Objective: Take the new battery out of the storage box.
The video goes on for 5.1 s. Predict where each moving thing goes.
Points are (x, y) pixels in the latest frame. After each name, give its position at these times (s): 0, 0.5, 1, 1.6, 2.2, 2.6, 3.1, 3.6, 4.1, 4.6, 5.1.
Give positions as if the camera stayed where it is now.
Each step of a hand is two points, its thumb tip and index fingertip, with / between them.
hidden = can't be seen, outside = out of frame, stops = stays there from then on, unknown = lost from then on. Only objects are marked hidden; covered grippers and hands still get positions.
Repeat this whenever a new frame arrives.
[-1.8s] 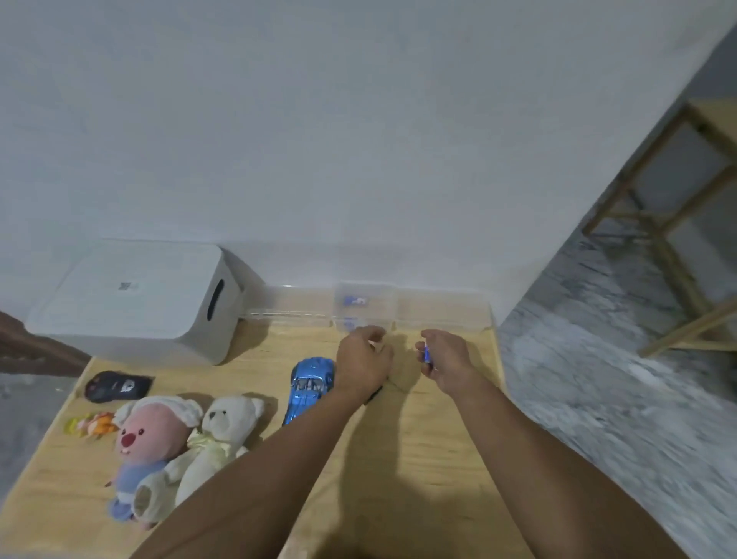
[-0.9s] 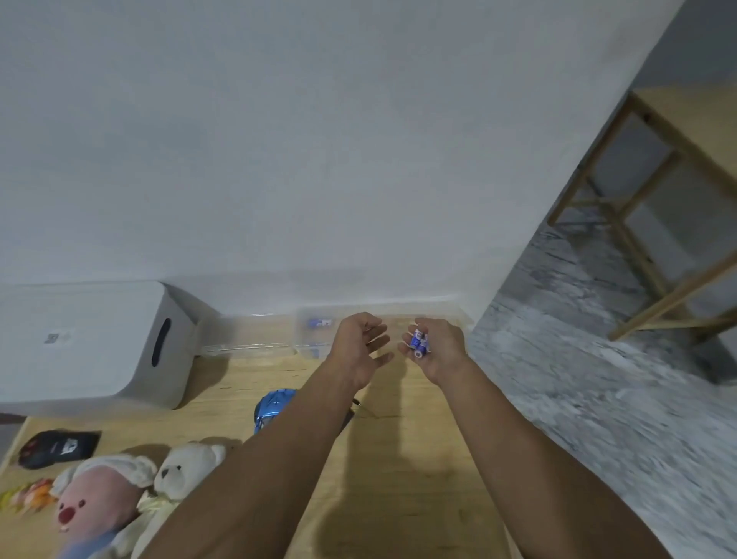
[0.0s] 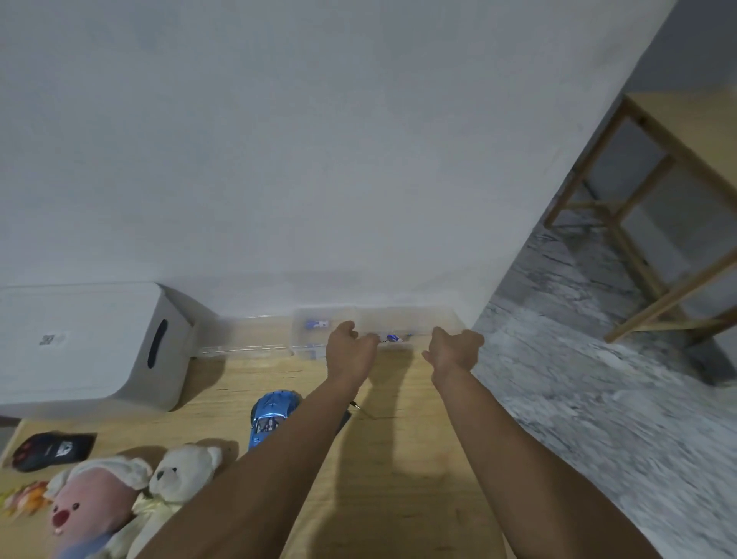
blue AA battery: (317, 324) (317, 324) (317, 324) (317, 324) (317, 324) (317, 324) (317, 324) (317, 324) (311, 344) (310, 346) hidden
left hand: (373, 337)/(355, 323) (376, 383)/(373, 340) (370, 384)/(371, 338) (394, 391)/(383, 334) (352, 350)/(351, 330) (310, 358)/(310, 355) (301, 341)/(307, 334) (295, 342)/(287, 314) (293, 358)/(309, 328) (296, 368)/(304, 319) (297, 369)/(301, 318)
right hand: (436, 333)/(459, 333) (443, 363)/(440, 330) (441, 372)/(438, 357) (458, 344)/(450, 337) (428, 339)/(422, 326) (350, 343)/(353, 343) (357, 350)/(347, 342) (319, 347)/(314, 325) (312, 347)/(314, 348) (309, 344)/(308, 348) (309, 343)/(304, 346)

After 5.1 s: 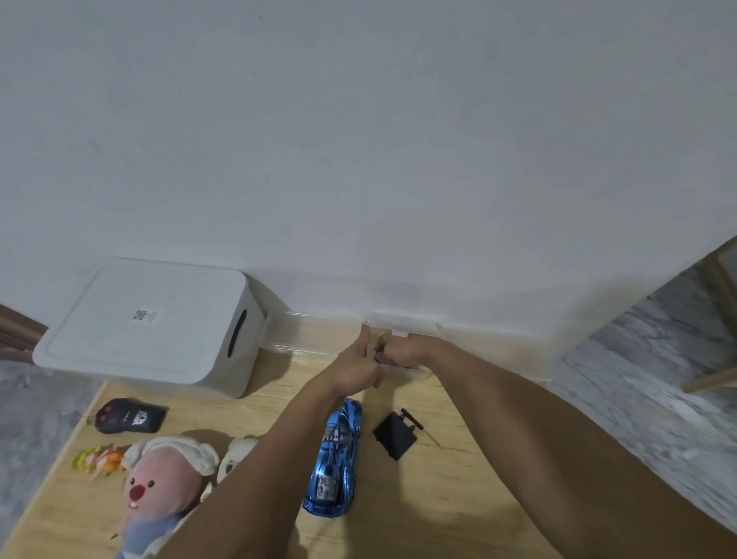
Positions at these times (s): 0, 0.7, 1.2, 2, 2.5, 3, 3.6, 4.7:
small square clear plastic box: (402, 341) (404, 343) (402, 341) (405, 342) (405, 346) (409, 359) (410, 362) (412, 351)
blue AA battery: hidden hidden (379, 355) (390, 353) (412, 361) (449, 373) (438, 362) (444, 354)
left hand: (374, 385)/(377, 327) (371, 343)/(391, 343) (370, 357)/(378, 344) (365, 316)/(361, 330) (368, 317)/(363, 329) (370, 341)/(361, 323) (378, 375)/(379, 350) (393, 359)/(393, 328)
right hand: (381, 354)/(373, 355) (385, 360)/(378, 367) (390, 378)/(374, 358) (385, 364)/(380, 350) (407, 359)/(404, 356) (445, 374)/(432, 373) (449, 358)/(435, 358) (432, 349)/(429, 355)

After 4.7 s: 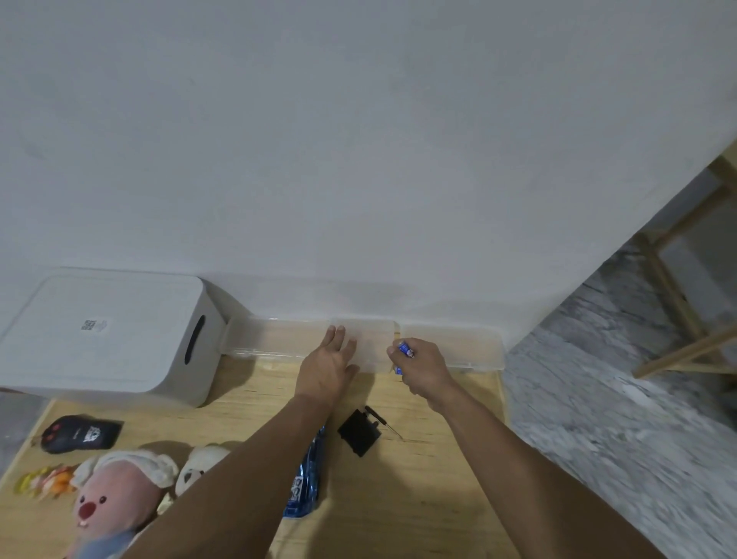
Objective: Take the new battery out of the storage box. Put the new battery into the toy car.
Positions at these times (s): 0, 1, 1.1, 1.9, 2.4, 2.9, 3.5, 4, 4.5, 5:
blue toy car: (306, 478) (303, 465) (306, 458) (289, 415) (306, 402) (318, 400) (319, 398) (321, 397) stops
small square clear plastic box: (365, 345) (361, 378) stops
blue AA battery: (405, 350) (377, 377) (371, 380) (351, 388) (342, 377) (326, 379) (326, 376) (323, 374) (323, 378) (328, 374)
blue AA battery: hidden hidden hidden hidden hidden (347, 360) (358, 353) (367, 359) stops
left hand: (355, 357)/(355, 327) (325, 419)/(291, 390) (333, 445)/(290, 410) (290, 394)/(299, 389) (284, 377)/(298, 356) (298, 375)/(306, 351) (297, 375)/(304, 353) (306, 369)/(328, 375) (311, 372)/(325, 372) (318, 372)/(328, 370)
right hand: (391, 345)/(390, 351) (375, 370)/(364, 360) (369, 373)/(362, 365) (352, 384)/(337, 380) (337, 374)/(333, 368) (330, 370)/(333, 367) (343, 359)/(342, 365) (335, 365)/(369, 368) (327, 369)/(358, 373) (347, 356)/(360, 373)

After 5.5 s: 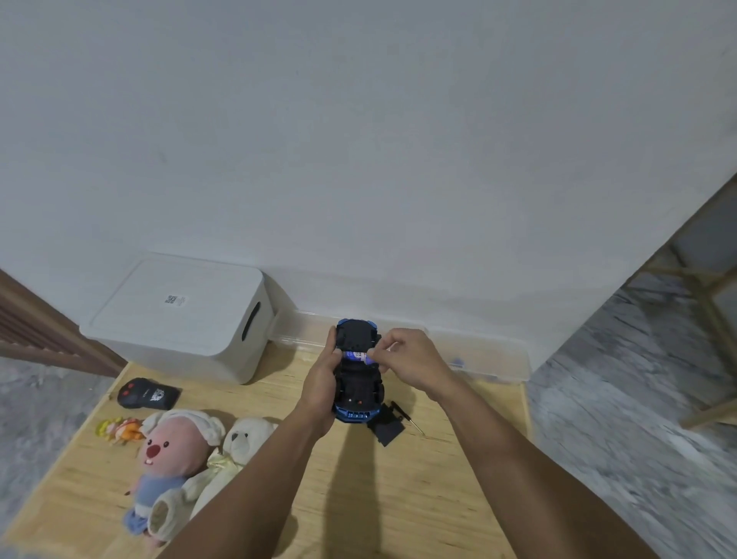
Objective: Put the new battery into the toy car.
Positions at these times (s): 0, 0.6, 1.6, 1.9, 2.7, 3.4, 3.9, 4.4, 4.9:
left hand: (340, 351)/(348, 325) (340, 351)/(347, 323) (341, 332)/(369, 338) (339, 332)/(368, 335) (349, 353)/(341, 319) (338, 344)/(345, 321) (343, 341)/(346, 319) (349, 351)/(340, 322) (335, 342)/(345, 319)
right hand: (368, 349)/(373, 354) (360, 353)/(368, 347) (359, 347)/(359, 337) (361, 348)/(351, 337) (370, 344)/(373, 346) (367, 351)/(361, 347) (377, 347)/(376, 339) (374, 353)/(379, 350) (390, 352)/(386, 341)

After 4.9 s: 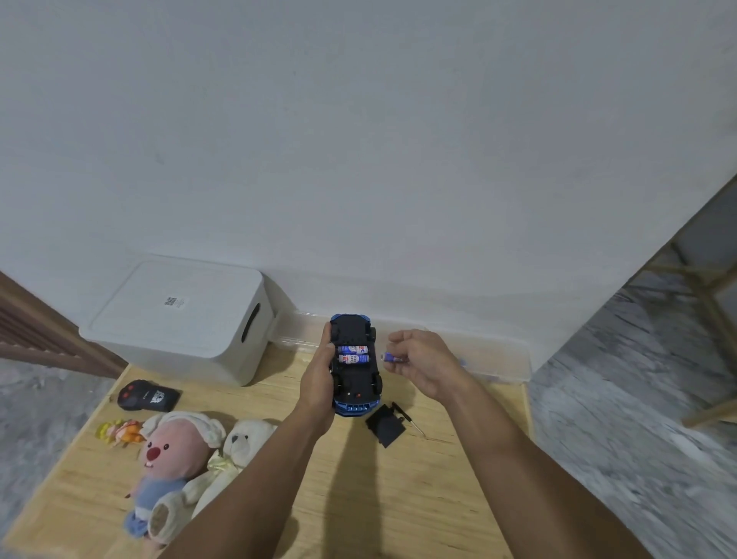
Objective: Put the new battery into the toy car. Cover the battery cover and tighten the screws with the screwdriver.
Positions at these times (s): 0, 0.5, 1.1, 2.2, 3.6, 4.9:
blue toy car: (355, 367) (356, 367) (354, 368) (355, 378) (329, 406) (343, 407)
blue AA battery: (354, 349) (350, 351) (352, 349) (354, 361) (328, 392) hidden
blue AA battery: (354, 358) (355, 359) (352, 358) (358, 369) (330, 400) hidden
blue AA battery: (394, 358) (369, 351) (357, 364) (360, 378) (330, 409) hidden
black battery cover: (386, 426) (386, 426) (386, 426) (386, 426) (375, 407) (343, 397)
left hand: (335, 344)/(345, 320) (336, 342)/(346, 320) (342, 352)/(336, 322) (355, 371)/(339, 333) (311, 392)/(317, 365) (326, 391)/(336, 365)
right hand: (390, 353)/(387, 342) (377, 346)/(380, 346) (368, 362)/(370, 354) (370, 376)/(375, 369) (381, 393)/(374, 385) (351, 388)/(342, 372)

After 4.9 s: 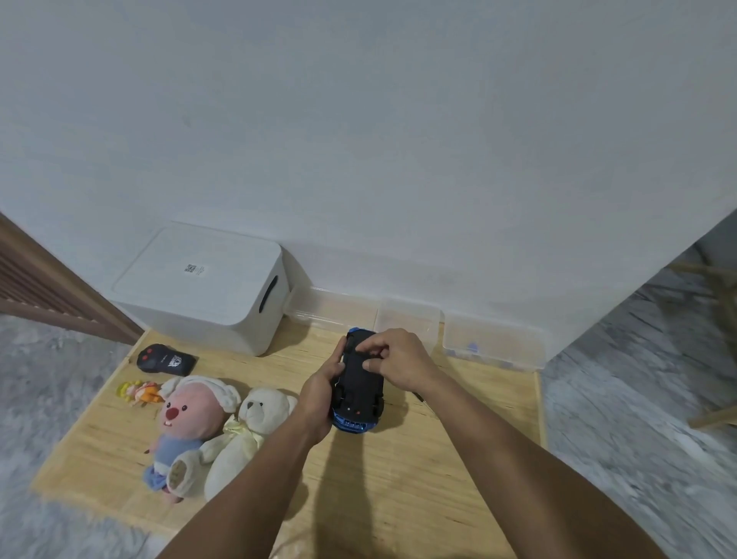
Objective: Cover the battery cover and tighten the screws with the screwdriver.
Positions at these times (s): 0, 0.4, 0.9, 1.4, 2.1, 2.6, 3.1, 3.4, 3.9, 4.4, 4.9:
blue toy car: (357, 382) (360, 378) (333, 382) (335, 391) (345, 392) (350, 391) (356, 390) (360, 392) (361, 385) stops
black battery cover: (358, 371) (362, 371) (334, 377) (335, 385) (345, 385) (351, 385) (358, 383) (363, 385) (362, 379) stops
tiny screw: hidden hidden hidden hidden (356, 364) (361, 370) (367, 370) (370, 373) (373, 367) hidden hidden
left hand: (341, 365)/(351, 341) (356, 362)/(348, 336) (325, 367)/(310, 342) (329, 375)/(314, 350) (342, 380)/(331, 349) (346, 380)/(338, 346) (353, 382)/(346, 347) (357, 383)/(350, 349) (356, 375)/(348, 341) stops
right hand: (366, 363)/(357, 348) (378, 357)/(367, 352) (396, 402)/(379, 402) (386, 398)/(378, 401) (360, 360)/(358, 363) (362, 369)/(360, 370) (366, 370)/(365, 372) (364, 374)/(367, 370) (369, 367)/(370, 370) (378, 354)/(371, 359) (381, 352)/(373, 355)

